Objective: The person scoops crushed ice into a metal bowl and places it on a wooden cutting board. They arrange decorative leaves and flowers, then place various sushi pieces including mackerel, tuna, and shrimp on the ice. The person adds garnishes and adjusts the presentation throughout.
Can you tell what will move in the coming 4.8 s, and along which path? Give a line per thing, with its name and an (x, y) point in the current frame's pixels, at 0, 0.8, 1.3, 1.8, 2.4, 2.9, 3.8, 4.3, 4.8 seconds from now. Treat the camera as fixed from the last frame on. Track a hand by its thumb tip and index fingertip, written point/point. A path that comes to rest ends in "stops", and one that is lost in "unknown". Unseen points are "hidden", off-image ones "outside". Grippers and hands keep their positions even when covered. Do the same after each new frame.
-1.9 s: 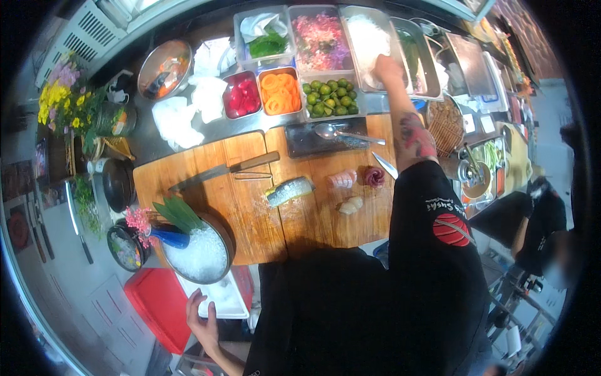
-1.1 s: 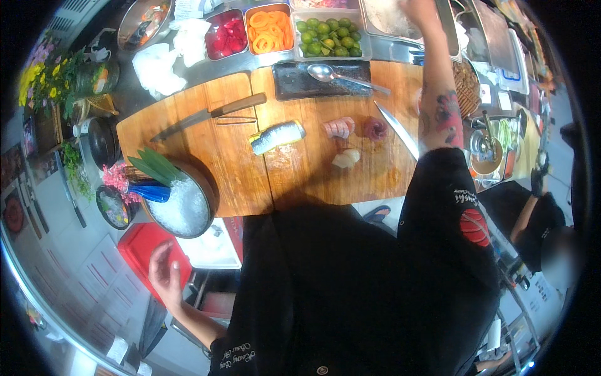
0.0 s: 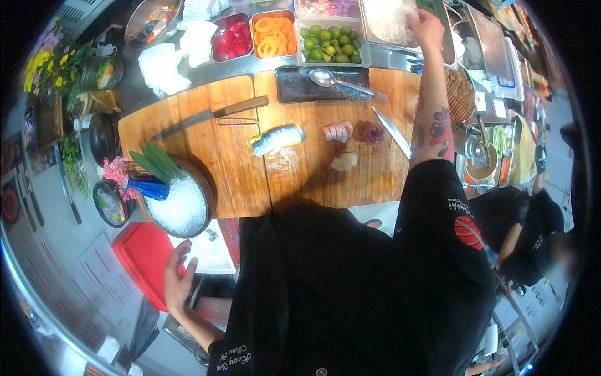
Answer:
clump of shredded white daikon: (404, 23) outside (202, 177) (187, 188) (182, 189) stops
bunch of green shiso leaves: outside outside outside outside outside outside outside outside (244, 196)
left hand: (194, 261)/(187, 244) (184, 259)/(179, 256) (166, 237)/(141, 228) (193, 198)/(178, 184) (181, 198)/(175, 186) (172, 213)/(167, 206) (176, 261)/(168, 254) (181, 259)/(176, 250) (234, 217)/(226, 205)
right hand: (405, 14)/(411, 10) (429, 5)/outside (218, 175)/(202, 160) (199, 189)/(190, 175) (197, 193)/(191, 184) (401, 16)/(411, 19) outside outside (239, 194)/(225, 194)

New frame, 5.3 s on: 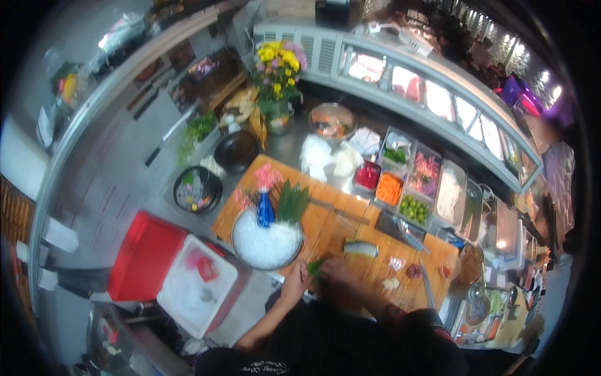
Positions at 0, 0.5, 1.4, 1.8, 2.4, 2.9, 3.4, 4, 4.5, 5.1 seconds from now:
bunch of green shiso leaves: (316, 269) (319, 272) (320, 270) (320, 270) (320, 268) (321, 266) (319, 261) (315, 253) stops
green shiso leaf: hidden hidden hidden hidden hidden hidden (323, 258) (332, 263) (337, 265) (297, 255)
left hand: (310, 276)/(305, 268) (316, 274)/(310, 259) (279, 243)/(281, 234) (279, 240)/(284, 232) (285, 283)/(293, 278) (266, 272)/(274, 267) (318, 264)/(328, 265) (326, 274)/(332, 270) (331, 271)/(339, 268) (291, 262)/(297, 262)
right hand: (322, 277)/(321, 269) (326, 272)/(325, 264) (284, 236)/(288, 230) (334, 275)/(338, 272) (315, 282)/(319, 279) (325, 279)/(327, 278) (319, 272)/(325, 264) (331, 274)/(336, 268) (336, 275)/(336, 273) (292, 277)/(292, 269)

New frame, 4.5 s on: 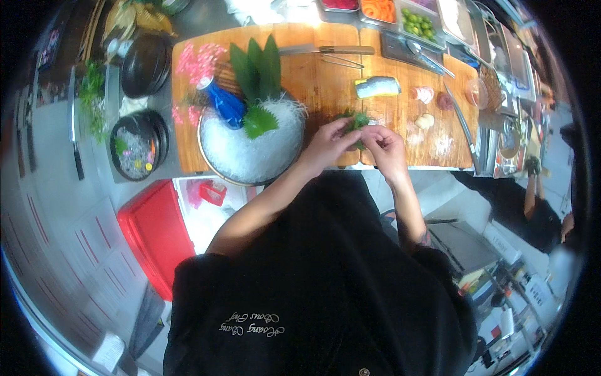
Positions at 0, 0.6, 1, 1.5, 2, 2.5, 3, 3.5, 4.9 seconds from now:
green shiso leaf: (358, 122) (308, 139) (288, 114) (284, 112) stops
few thin daikon strands: hidden hidden hidden hidden (301, 106) (423, 73) hidden hidden hidden
left hand: (356, 133)/(362, 123) (306, 153)/(312, 145) (280, 125)/(271, 111) (281, 131)/(288, 119) (281, 132)/(291, 119) (280, 132)/(288, 119) (120, 17)/(122, 1) unknown
right hand: (363, 135)/(360, 131) (317, 172)/(314, 163) (297, 129)/(300, 124) (308, 116)/(314, 98) (305, 110)/(309, 109) (431, 79)/(432, 74) (456, 20)/(463, 13) (446, 37)/(444, 27) (272, 164)/(248, 155)

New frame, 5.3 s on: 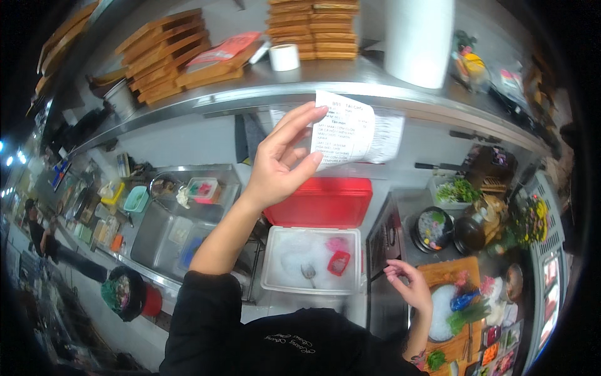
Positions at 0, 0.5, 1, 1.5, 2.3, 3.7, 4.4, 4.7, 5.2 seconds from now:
white paper order ticket: (343, 130) (241, 112) (242, 129) (251, 126) (227, 104) hidden hidden hidden hidden
left hand: (317, 158)/(322, 110) (243, 120)/(239, 103) (245, 135)/(244, 120) (236, 127)/(230, 118) (212, 105)/(202, 107) (429, 362)/(442, 351) (438, 372)/(451, 370) stops
right hand: (389, 279)/(389, 265) (369, 293)/(368, 281) (371, 294)/(371, 282) (363, 307)/(364, 297) (360, 325)/(363, 315) outside/(442, 374) outside stops

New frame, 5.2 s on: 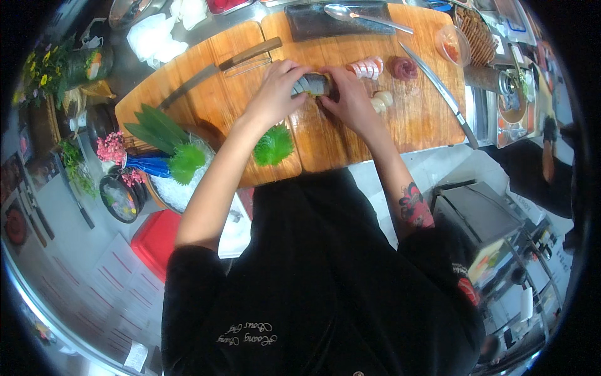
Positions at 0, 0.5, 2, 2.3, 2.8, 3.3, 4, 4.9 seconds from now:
silver fish slices with yellow roe: (319, 84) (319, 80) (332, 133) (330, 133) (331, 137) (340, 137) (265, 155) (193, 168)
silver fish slices with yellow roe: (300, 86) (306, 79) (284, 91) stops
left hand: (304, 95)/(309, 67) (305, 92)/(310, 64) (324, 148)/(325, 120) (322, 148)/(324, 116) (320, 143)/(329, 125) (332, 144)/(334, 132) (255, 164)/(262, 142) (202, 175)/(187, 159)
right hand: (324, 98)/(322, 70) (323, 93)/(322, 67) (339, 146)/(336, 120) (341, 138)/(340, 112) (343, 141)/(337, 125) (351, 139)/(346, 125) (291, 149)/(277, 132) (218, 168)/(196, 156)

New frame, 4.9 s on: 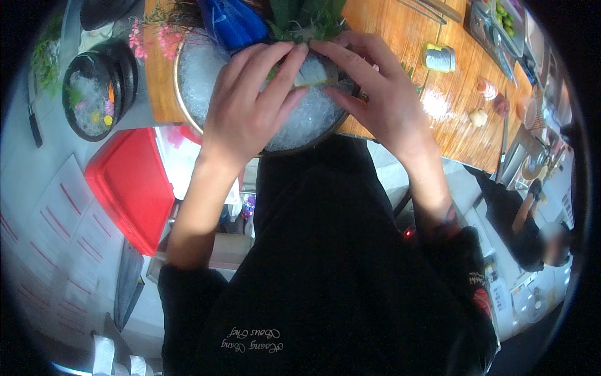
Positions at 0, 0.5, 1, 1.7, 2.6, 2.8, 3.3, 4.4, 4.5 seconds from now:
bunch of green shiso leaves: (411, 99) (411, 99) (411, 99) (411, 99) (411, 99) hidden hidden (395, 100) (410, 97)
silver fish slices with yellow roe: (439, 58) (439, 58) (432, 57) (422, 67) (397, 89) (318, 99) (319, 83) (288, 80) (288, 80)
left hand: (296, 87)/(304, 50) (292, 87)/(304, 49) (432, 90)/(449, 59) (423, 78)/(432, 57) (393, 100)/(395, 77) (309, 114)/(309, 87) (315, 101)/(307, 72) (374, 99)/(367, 81) (381, 99)/(378, 81)
right hand: (334, 91)/(321, 54) (330, 88)/(315, 51) (441, 76)/(449, 44) (437, 82)/(441, 55) (415, 102)/(412, 77) (335, 113)/(328, 86) (336, 96)/(331, 68) (387, 106)/(397, 77) (404, 104)/(413, 75)

